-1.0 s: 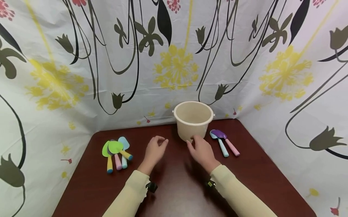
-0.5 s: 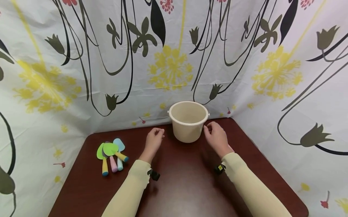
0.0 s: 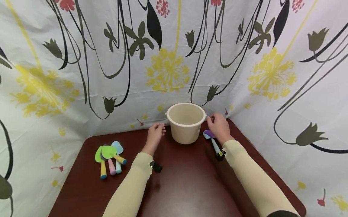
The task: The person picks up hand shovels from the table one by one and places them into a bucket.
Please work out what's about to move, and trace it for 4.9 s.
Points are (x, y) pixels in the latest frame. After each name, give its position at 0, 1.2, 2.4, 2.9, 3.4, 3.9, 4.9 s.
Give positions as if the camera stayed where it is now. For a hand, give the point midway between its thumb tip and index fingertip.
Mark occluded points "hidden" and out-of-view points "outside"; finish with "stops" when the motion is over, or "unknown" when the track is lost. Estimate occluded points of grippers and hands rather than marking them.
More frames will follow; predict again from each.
cream plastic bucket: (186, 123) (186, 123) (178, 129) (171, 137) (167, 143) (165, 145) (164, 147)
left hand: (167, 125) (173, 119) (161, 122) (153, 127) (148, 133) (146, 134) (146, 136)
right hand: (212, 118) (206, 107) (198, 116) (193, 124) (190, 131) (188, 133) (188, 136)

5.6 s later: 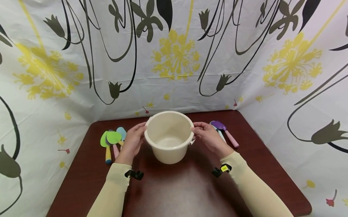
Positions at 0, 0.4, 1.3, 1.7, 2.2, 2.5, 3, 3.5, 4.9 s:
right hand: (194, 126) (196, 126) (228, 125) (236, 131) (236, 137) (236, 138) (236, 139) (235, 140) (237, 135)

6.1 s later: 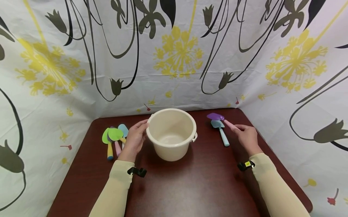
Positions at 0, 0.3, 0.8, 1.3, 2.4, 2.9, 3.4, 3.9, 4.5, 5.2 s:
purple shovel with pink handle: (225, 121) (223, 117) (221, 109) (214, 107) (193, 114) (184, 120) (176, 123) (171, 131) (170, 135) (169, 136)
right hand: (236, 127) (234, 123) (233, 116) (227, 113) (207, 117) (198, 121) (191, 123) (185, 128) (181, 132) (178, 135)

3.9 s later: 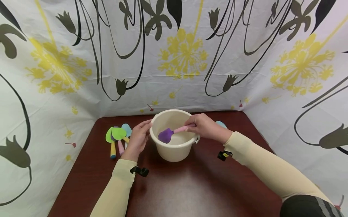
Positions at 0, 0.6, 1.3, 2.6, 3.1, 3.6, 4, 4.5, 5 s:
purple shovel with pink handle: (175, 131) (173, 135) (173, 137) (174, 138) stops
right hand: (188, 130) (184, 133) (181, 136) (183, 138) (183, 138) (183, 138) (183, 139) (183, 138) (185, 125)

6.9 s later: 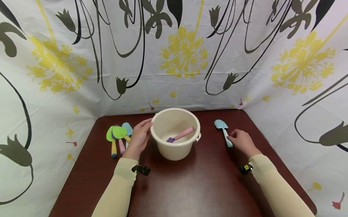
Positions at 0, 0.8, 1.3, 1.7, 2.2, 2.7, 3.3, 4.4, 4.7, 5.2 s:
light blue shovel: (225, 132) (224, 131) (224, 132) (224, 131) (225, 131) (226, 129) (227, 128) (224, 115) (219, 113) (213, 111)
right hand: (232, 137) (230, 139) (230, 141) (230, 142) (233, 139) (235, 136) (237, 132) (238, 118) (234, 116) (229, 113)

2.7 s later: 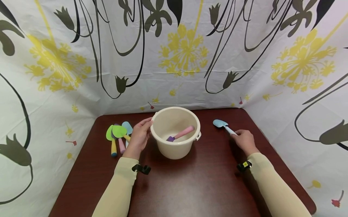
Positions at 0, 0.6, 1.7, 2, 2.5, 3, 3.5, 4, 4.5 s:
light blue shovel: (226, 128) (227, 127) (224, 113) (220, 111) (215, 109) (206, 111) (199, 115) (192, 118) (186, 120)
right hand: (235, 135) (237, 131) (238, 117) (234, 115) (230, 112) (222, 114) (214, 116) (207, 118) (199, 120)

